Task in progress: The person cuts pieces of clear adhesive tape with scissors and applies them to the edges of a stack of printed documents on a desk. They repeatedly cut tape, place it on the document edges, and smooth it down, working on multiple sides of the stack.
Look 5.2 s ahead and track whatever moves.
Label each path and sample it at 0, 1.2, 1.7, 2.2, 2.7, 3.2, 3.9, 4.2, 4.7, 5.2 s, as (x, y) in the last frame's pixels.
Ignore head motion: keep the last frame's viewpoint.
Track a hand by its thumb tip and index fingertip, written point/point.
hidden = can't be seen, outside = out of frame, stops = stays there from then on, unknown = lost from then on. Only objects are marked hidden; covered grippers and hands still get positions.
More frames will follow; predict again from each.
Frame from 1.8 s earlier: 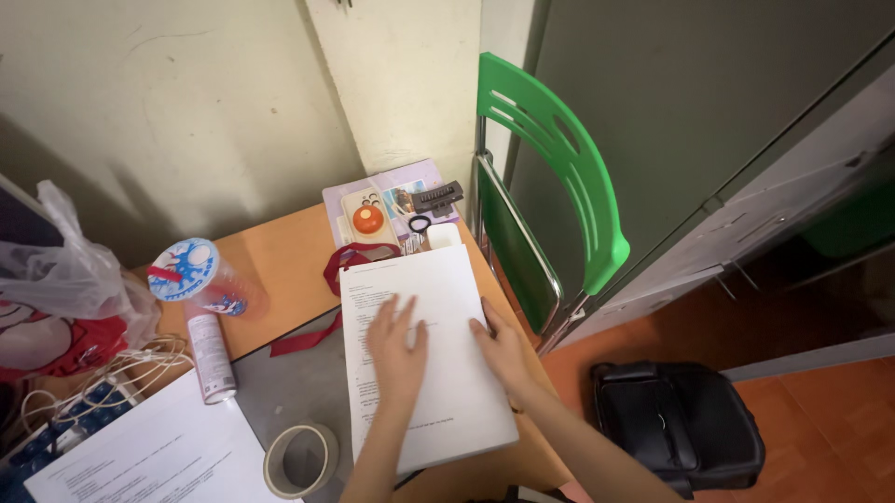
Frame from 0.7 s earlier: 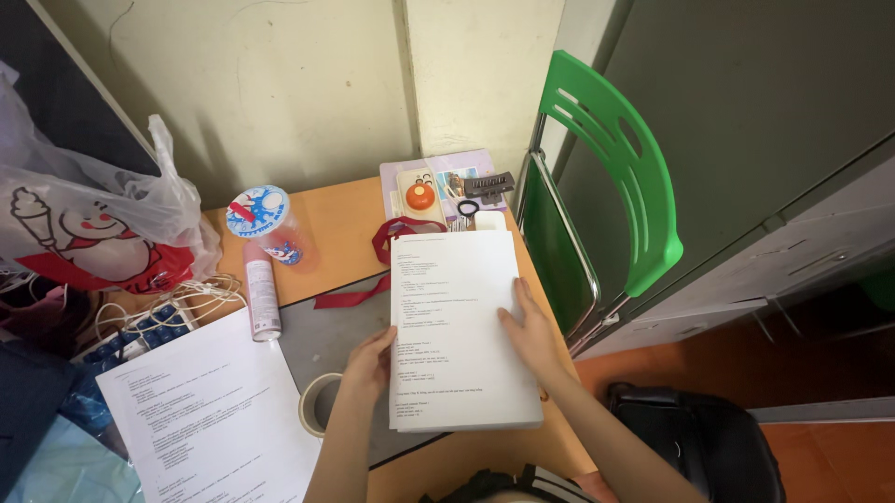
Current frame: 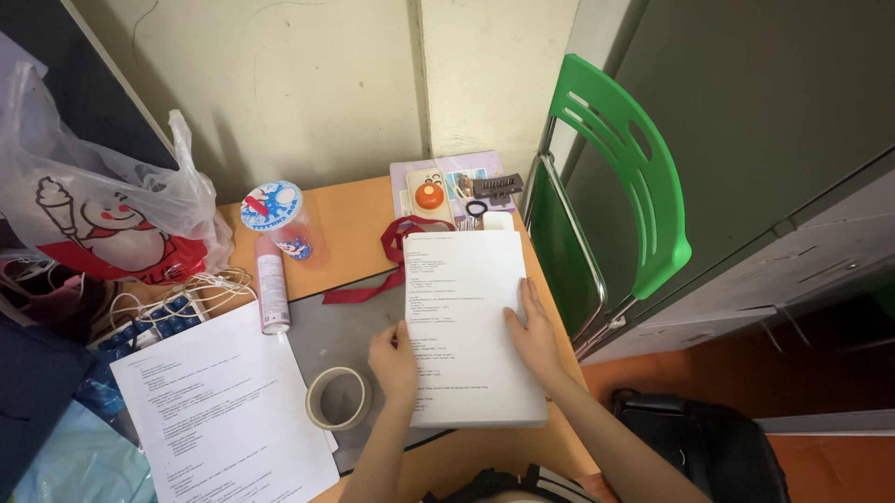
stack of printed white documents: (470, 328) (468, 327) (470, 328) (469, 327) (468, 327) (470, 329) (473, 329) (478, 322) (443, 310) (435, 322)
left hand: (401, 324)/(400, 327) (414, 331)/(414, 327) (413, 330)/(419, 327) (412, 332)/(412, 331) (411, 330)/(414, 332) (410, 334)/(413, 333) (424, 344)/(416, 329) (425, 334)/(418, 315) (438, 347)/(418, 298) (435, 353)/(421, 306)
right hand: (508, 311)/(528, 279) (507, 311)/(529, 282) (515, 303)/(527, 281) (518, 302)/(524, 283) (517, 297)/(520, 281) (506, 297)/(513, 286) (505, 296)/(507, 293) (515, 287)/(504, 302) (498, 282)/(463, 282) (484, 294)/(457, 299)

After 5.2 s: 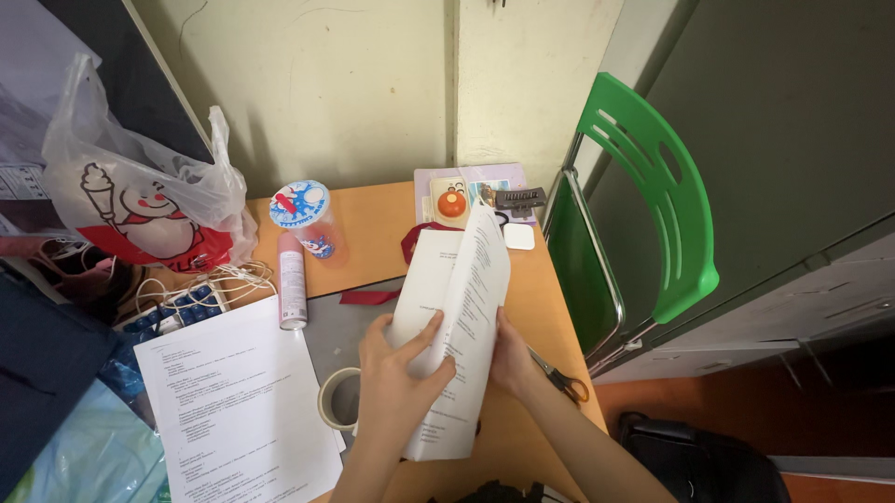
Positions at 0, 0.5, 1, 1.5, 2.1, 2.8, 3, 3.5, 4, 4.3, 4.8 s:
stack of printed white documents: (450, 333) (438, 325) (435, 330) (436, 337) (468, 346) (506, 359) (508, 362) (510, 364) (497, 359) (485, 353) (451, 344)
left hand: (449, 365)/(439, 316) (454, 363)/(447, 317) (459, 366)/(416, 301) (443, 366)/(413, 316) (486, 376)/(445, 336) (431, 368)/(406, 357) (457, 399)/(446, 382) (463, 398)/(448, 376) (429, 387)/(409, 375) (421, 388)/(397, 373) (412, 381)/(399, 373)
right hand: (500, 308)/(473, 310) (473, 332)/(466, 302) (463, 337)/(458, 316) (458, 331)/(460, 306) (495, 336)/(521, 288) (578, 342)/(559, 323) (580, 342)/(561, 323) (580, 345)/(564, 324) (553, 331)/(537, 312) (535, 328)/(521, 305) (478, 321)/(484, 289)

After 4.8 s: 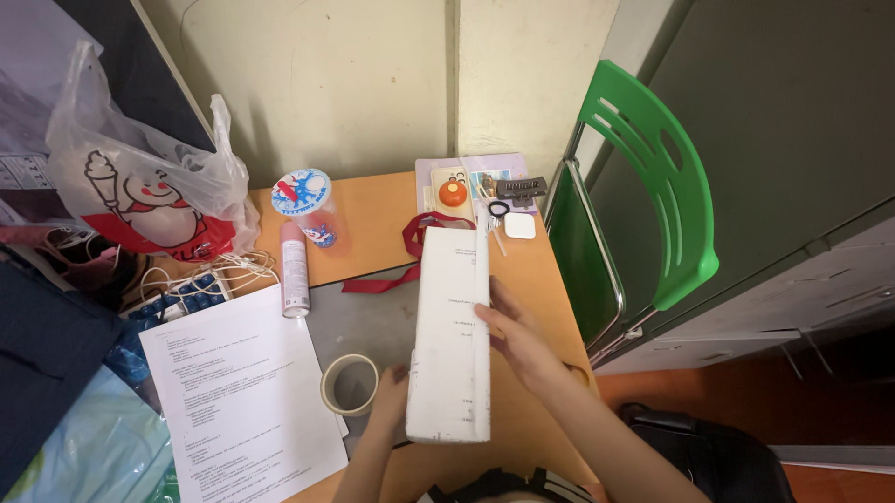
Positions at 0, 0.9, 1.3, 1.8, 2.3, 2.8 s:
roll of clear adhesive tape: (351, 384) (354, 377) (354, 378) (354, 376) (362, 370) (370, 354)
left hand: (415, 370)/(401, 362) (379, 391)/(359, 372) (372, 398)/(369, 402) (379, 402)/(374, 379) (354, 363)/(354, 360) (334, 346)/(339, 352)
right hand: (480, 308)/(486, 277) (467, 306)/(481, 261) (464, 308)/(476, 260) (464, 307)/(478, 258) (465, 309)/(478, 259) (461, 306)/(482, 243)

